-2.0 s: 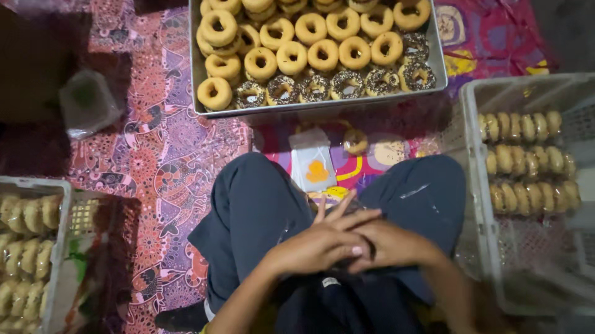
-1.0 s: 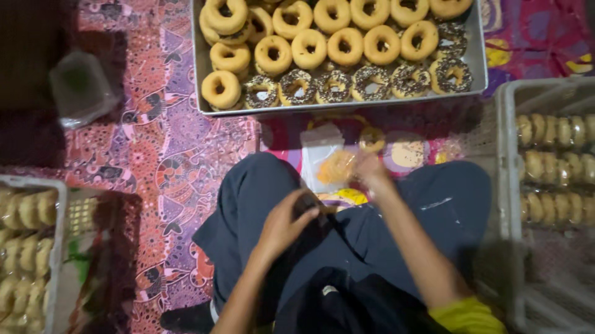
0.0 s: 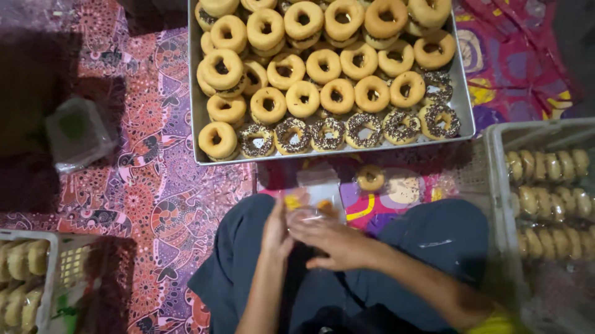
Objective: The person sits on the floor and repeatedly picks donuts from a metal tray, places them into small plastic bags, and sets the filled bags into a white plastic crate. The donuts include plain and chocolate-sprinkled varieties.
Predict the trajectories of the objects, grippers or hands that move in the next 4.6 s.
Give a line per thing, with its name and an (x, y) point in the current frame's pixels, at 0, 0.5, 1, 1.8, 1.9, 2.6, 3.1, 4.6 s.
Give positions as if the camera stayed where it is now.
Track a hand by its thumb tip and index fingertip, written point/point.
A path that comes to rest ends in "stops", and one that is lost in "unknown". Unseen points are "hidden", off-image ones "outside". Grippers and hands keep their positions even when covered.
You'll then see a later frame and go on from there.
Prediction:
wrapped donut: (371, 178) (371, 178) (371, 178) (371, 178) (371, 178) (371, 178) (371, 178) (382, 216)
chocolate-sprinkled donut: (337, 96) (345, 92) (352, 221) (364, 258) (366, 266) (360, 303) (314, 268) (372, 209)
small clear plastic bag: (302, 210) (285, 198) (338, 204) (369, 266) (372, 275) (364, 315) (314, 272) (385, 215)
left hand: (275, 194)/(291, 191) (264, 183)/(284, 169) (336, 197)/(333, 173) (360, 245)/(367, 237) (363, 251)/(370, 244) (356, 304)/(370, 295) (285, 265)/(288, 259) (361, 233)/(363, 213)
right hand: (311, 251)/(296, 221) (341, 115)/(347, 106) (380, 222)/(358, 209) (397, 248)/(391, 235) (393, 263)/(388, 248) (364, 324)/(354, 302) (317, 240)/(305, 246) (397, 234)/(404, 202)

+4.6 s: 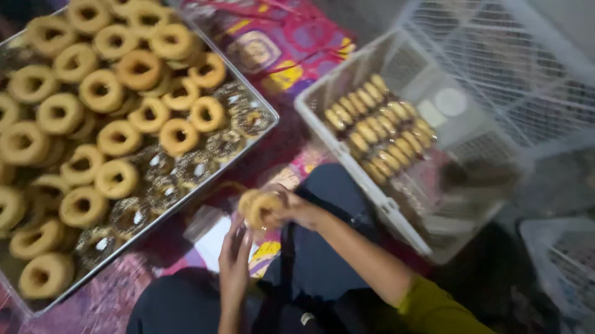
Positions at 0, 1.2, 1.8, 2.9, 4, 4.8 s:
chocolate-sprinkled donut: (46, 276) (46, 276) (46, 276) (46, 276) (199, 264) (240, 302)
small clear plastic bag: hidden hidden (221, 232) (132, 318) (173, 254) (233, 296)
left hand: (247, 237)/(241, 220) (201, 243)/(191, 238) (231, 237)/(199, 238) (121, 317)/(134, 294) (178, 250)/(175, 235) (224, 272)/(235, 261)
right hand: (277, 216)/(271, 185) (261, 213)/(260, 193) (231, 225)/(240, 214) (193, 288)/(172, 283) (226, 240)/(213, 231) (246, 269)/(222, 266)

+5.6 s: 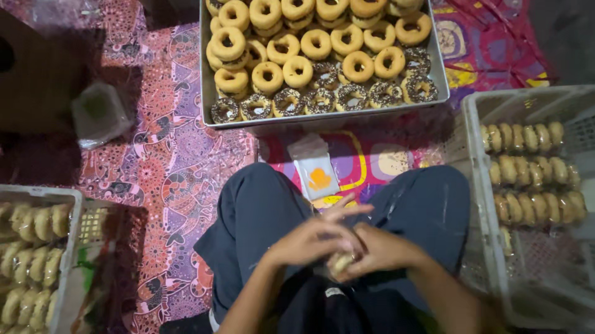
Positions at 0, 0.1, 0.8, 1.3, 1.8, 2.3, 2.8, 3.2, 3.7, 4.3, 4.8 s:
chocolate-sprinkled donut: (342, 263) (338, 253) (259, 207) (312, 173) (356, 144) stops
chocolate-sprinkled donut: (358, 67) (358, 67) (358, 67) (358, 67) (358, 67) (364, 58) (340, 181) (336, 174) (351, 203) (338, 260) (308, 214)
small clear plastic bag: (342, 261) (338, 249) (260, 208) (313, 172) (356, 144) stops
small clear plastic bag: hidden hidden (311, 151) (311, 151) (308, 151) (239, 164) (291, 138) (324, 153) (353, 196) (339, 259) (307, 207)
left hand: (341, 244)/(351, 242) (319, 215)/(336, 207) (255, 223)/(251, 215) (304, 177)/(295, 149) (296, 161)/(284, 143) (224, 160)/(235, 154) (273, 131)/(292, 122) (330, 153)/(341, 141) (342, 183)/(348, 181) (353, 241)/(359, 241) (282, 202)/(290, 200)
right hand: (347, 276)/(336, 258) (330, 255)/(329, 243) (276, 210)/(281, 205) (335, 147)/(336, 143) (300, 159)/(299, 158) (341, 77)/(373, 35) (363, 160)/(340, 145) (352, 183)/(357, 149) (374, 176)/(371, 168) (388, 222)/(385, 172) (316, 195)/(309, 192)

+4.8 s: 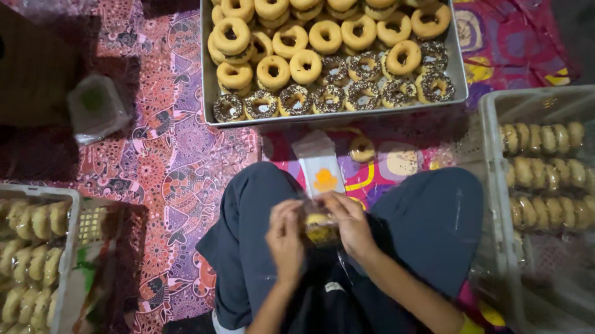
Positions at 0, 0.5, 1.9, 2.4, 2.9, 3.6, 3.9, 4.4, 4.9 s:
chocolate-sprinkled donut: (319, 226) (297, 218) (370, 151) stops
chocolate-sprinkled donut: (403, 58) (403, 58) (413, 61) (373, 171) (358, 195) (370, 238) (381, 266) (355, 262) (255, 202)
small clear plastic bag: (319, 222) (297, 218) (369, 152) stops
small clear plastic bag: (320, 167) (320, 167) (281, 171) (310, 153) (349, 176) (372, 232) (385, 262) (355, 260) (257, 203)
left hand: (292, 214)/(300, 211) (283, 234)/(280, 222) (269, 162)/(283, 157) (293, 139)/(313, 134) (352, 180)/(361, 168) (358, 214)/(367, 213) (373, 251)/(377, 244) (344, 236)/(369, 235) (248, 221)/(250, 219)
right hand: (327, 206)/(320, 202) (310, 210)/(310, 199) (379, 101)/(387, 92) (403, 163)/(382, 153) (373, 206)/(376, 176) (398, 218)/(391, 205) (406, 224)/(412, 213) (348, 273)/(344, 260) (284, 207)/(281, 204)

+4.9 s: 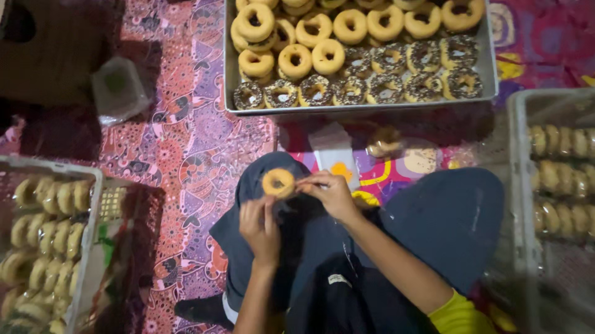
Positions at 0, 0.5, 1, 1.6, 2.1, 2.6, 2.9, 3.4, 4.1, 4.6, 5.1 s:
chocolate-sprinkled donut: (384, 142) (384, 142) (471, 203) outside hidden hidden hidden hidden hidden hidden hidden
chocolate-sprinkled donut: (278, 183) (356, 168) (397, 153) outside hidden hidden hidden hidden hidden hidden hidden
chocolate-sprinkled donut: (328, 57) (328, 57) (328, 57) (328, 57) (328, 57) (328, 57) (328, 57) (328, 57) (370, 89) (379, 174) (375, 174)
small clear plastic bag: (384, 142) (384, 142) (472, 203) outside hidden hidden hidden hidden hidden hidden hidden
small clear plastic bag: (280, 185) (356, 169) (397, 153) outside hidden hidden hidden hidden hidden hidden hidden
small clear plastic bag: hidden hidden hidden (352, 164) (352, 164) (352, 164) (339, 163) (332, 159) (302, 133) (361, 150) (366, 164)
left hand: (270, 202)/(273, 200) (345, 178)/(340, 169) (372, 162)/(371, 154) (292, 161)/(302, 144) (272, 166)/(272, 154) (326, 164)/(322, 154) (336, 182)/(326, 150) (314, 142)/(301, 128) (280, 121)/(291, 110) (374, 149)/(376, 130) (363, 160)/(379, 161)
right hand: (306, 190)/(302, 187) (372, 167)/(371, 158) (398, 153)/(390, 147) (593, 302)/outside (556, 288)/(594, 283) (512, 198)/(517, 184) (338, 164)/(335, 154) (340, 164)/(333, 145) (375, 89)/(364, 79) (411, 177)/(391, 162) (399, 188)/(401, 173)

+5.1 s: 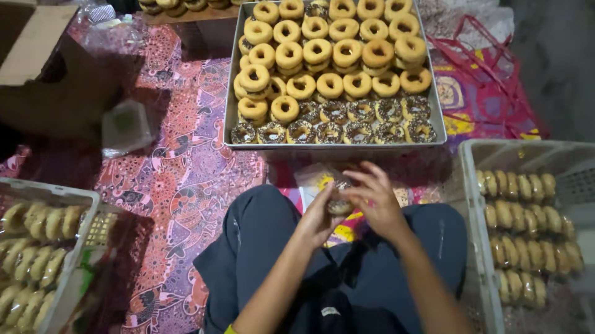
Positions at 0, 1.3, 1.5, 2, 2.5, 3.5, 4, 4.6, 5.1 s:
chocolate-sprinkled donut: (339, 200) (337, 261) (307, 234) (280, 224) (365, 180) stops
chocolate-sprinkled donut: (284, 109) (284, 109) (284, 109) (284, 109) (284, 109) (288, 107) (317, 207) (339, 196) (347, 237)
small clear plastic bag: (330, 189) (337, 257) (306, 231) (279, 224) (365, 180) stops
small clear plastic bag: hidden (314, 192) (314, 192) (314, 192) (314, 197) (240, 185) (293, 168) (335, 184) (345, 228)
left hand: (328, 187)/(342, 190) (309, 219)/(332, 217) (281, 218)/(288, 217) (265, 231)/(264, 224) (312, 213)/(301, 182) (223, 174)/(234, 166) (280, 159)/(292, 153) (343, 197)/(333, 179) (339, 213)/(345, 211)
right hand: (355, 204)/(355, 191) (332, 245)/(332, 237) (318, 209)/(312, 208) (294, 221)/(295, 211) (323, 184)/(326, 184) (280, 117)/(288, 105) (334, 198)/(317, 190) (354, 203)/(360, 186) (359, 213)/(353, 203)

